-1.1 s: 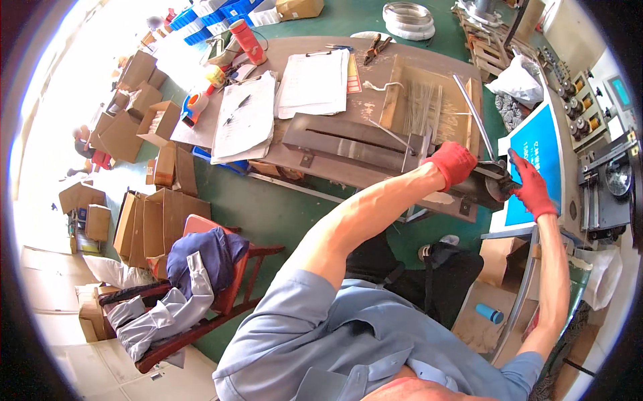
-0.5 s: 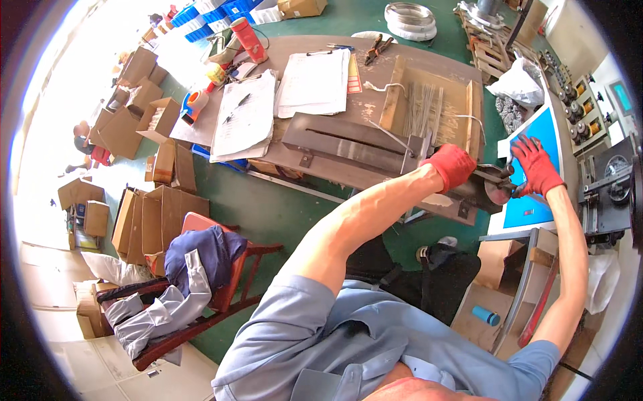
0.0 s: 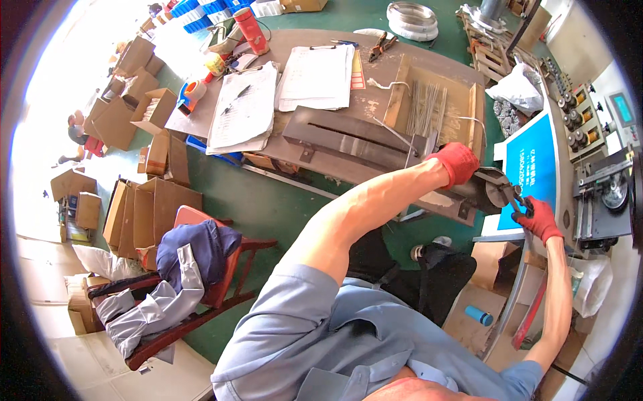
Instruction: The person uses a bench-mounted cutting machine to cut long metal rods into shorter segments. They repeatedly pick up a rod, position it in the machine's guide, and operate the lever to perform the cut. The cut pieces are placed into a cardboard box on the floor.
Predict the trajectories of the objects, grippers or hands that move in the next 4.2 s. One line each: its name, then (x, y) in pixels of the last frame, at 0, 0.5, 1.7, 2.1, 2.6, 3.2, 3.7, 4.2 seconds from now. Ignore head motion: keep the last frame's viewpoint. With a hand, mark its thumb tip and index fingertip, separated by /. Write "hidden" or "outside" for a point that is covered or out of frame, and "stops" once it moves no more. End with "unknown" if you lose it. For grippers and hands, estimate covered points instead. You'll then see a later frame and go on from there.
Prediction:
bundle of thin metal rods: (488, 176) (491, 189) (478, 185) (500, 151) (491, 163) (490, 169) (495, 127) (447, 120)
steel machine lever handle: (526, 229) (467, 270) (483, 263) (508, 215) (529, 155) stops
left hand: (463, 173)/(462, 170) (462, 174)/(463, 169) (461, 173)/(464, 168) (485, 144)/(487, 138) (488, 151)/(483, 148) (497, 158)/(491, 156) (481, 122)/(483, 113) (435, 109)/(447, 108)
right hand: (514, 218)/(525, 207) (490, 215)/(483, 221) (496, 224)/(496, 224) (519, 160)/(516, 153) (515, 124)/(503, 125) (526, 128)/(511, 129) (515, 113)/(509, 111) (441, 133)/(445, 129)

